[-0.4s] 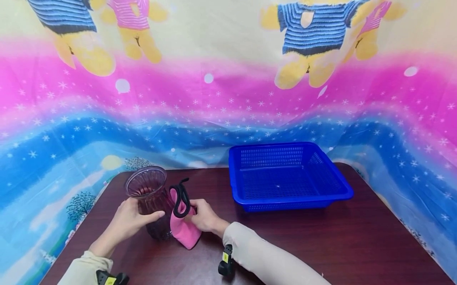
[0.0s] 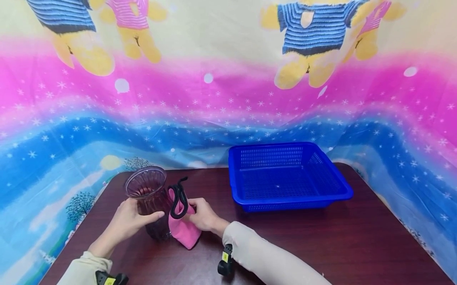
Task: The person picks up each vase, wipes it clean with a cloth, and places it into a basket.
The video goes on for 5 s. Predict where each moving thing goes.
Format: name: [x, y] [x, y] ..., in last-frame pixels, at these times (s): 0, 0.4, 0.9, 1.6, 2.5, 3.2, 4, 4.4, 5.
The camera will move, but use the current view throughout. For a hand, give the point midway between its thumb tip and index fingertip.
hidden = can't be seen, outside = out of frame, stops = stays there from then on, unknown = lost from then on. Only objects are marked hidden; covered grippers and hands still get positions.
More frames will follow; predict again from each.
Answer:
pink cloth with black trim: [182, 221] [180, 219] [177, 214] [175, 208] [171, 205] [173, 207] [177, 212] [179, 214] [181, 218]
right hand: [181, 213] [180, 211] [176, 207] [174, 202] [171, 197] [173, 201] [177, 207] [178, 209] [181, 212]

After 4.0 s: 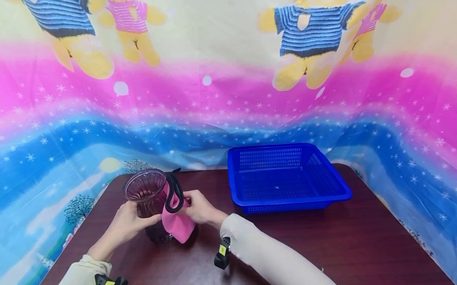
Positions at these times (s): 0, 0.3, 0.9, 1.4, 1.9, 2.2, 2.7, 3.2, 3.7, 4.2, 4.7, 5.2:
pink cloth with black trim: [176, 214] [178, 216] [180, 219] [182, 221] [182, 222] [182, 222] [181, 221] [177, 217] [174, 211] stops
right hand: [176, 209] [177, 210] [180, 214] [183, 217] [184, 218] [183, 217] [180, 214] [176, 210] [173, 206] [170, 202] [170, 199] [173, 202]

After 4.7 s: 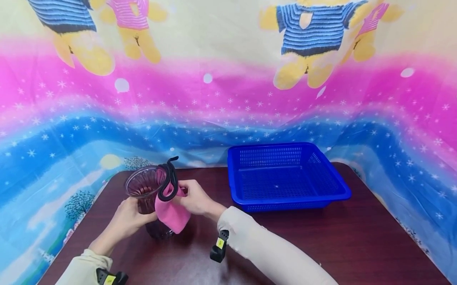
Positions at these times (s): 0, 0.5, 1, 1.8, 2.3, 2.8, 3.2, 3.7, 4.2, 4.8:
pink cloth with black trim: [171, 203] [173, 206] [177, 211] [181, 218] [182, 220] [182, 219] [180, 219] [178, 216] [176, 212] [174, 207]
right hand: [170, 196] [174, 199] [177, 206] [183, 214] [183, 214] [183, 215] [183, 215] [178, 210] [176, 206] [173, 202]

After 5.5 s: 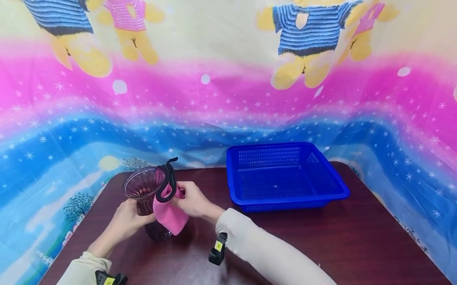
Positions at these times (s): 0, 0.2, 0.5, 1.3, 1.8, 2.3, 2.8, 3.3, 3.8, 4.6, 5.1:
pink cloth with black trim: [169, 205] [169, 205] [170, 206] [174, 213] [177, 216] [178, 219] [180, 220] [183, 222] stops
right hand: [168, 197] [169, 198] [169, 200] [174, 208] [178, 212] [181, 215] [182, 216] [187, 219] stops

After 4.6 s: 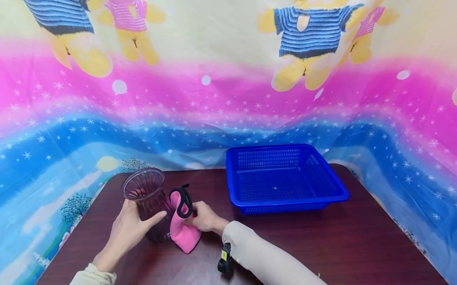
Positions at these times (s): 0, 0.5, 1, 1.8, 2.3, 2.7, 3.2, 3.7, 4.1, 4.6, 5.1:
pink cloth with black trim: [184, 224] [183, 224] [184, 224] [184, 224] [184, 223] [182, 224] [180, 222] [177, 217] [175, 211] [170, 204] [169, 203]
right hand: [187, 221] [187, 221] [186, 221] [187, 221] [186, 221] [186, 221] [182, 217] [178, 211] [174, 205] [170, 199] [169, 198]

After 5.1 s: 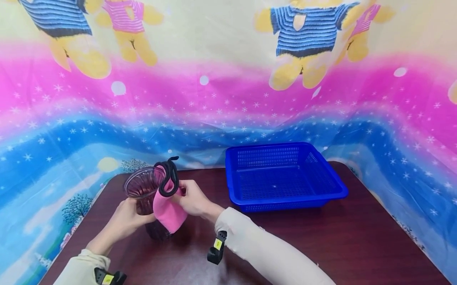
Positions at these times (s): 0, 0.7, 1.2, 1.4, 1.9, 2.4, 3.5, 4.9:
pink cloth with black trim: [169, 203] [174, 209] [178, 216] [179, 218] [182, 221] [183, 222] [181, 220] [170, 206]
right hand: [169, 197] [177, 205] [182, 212] [185, 215] [186, 217] [186, 220] [183, 217] [169, 199]

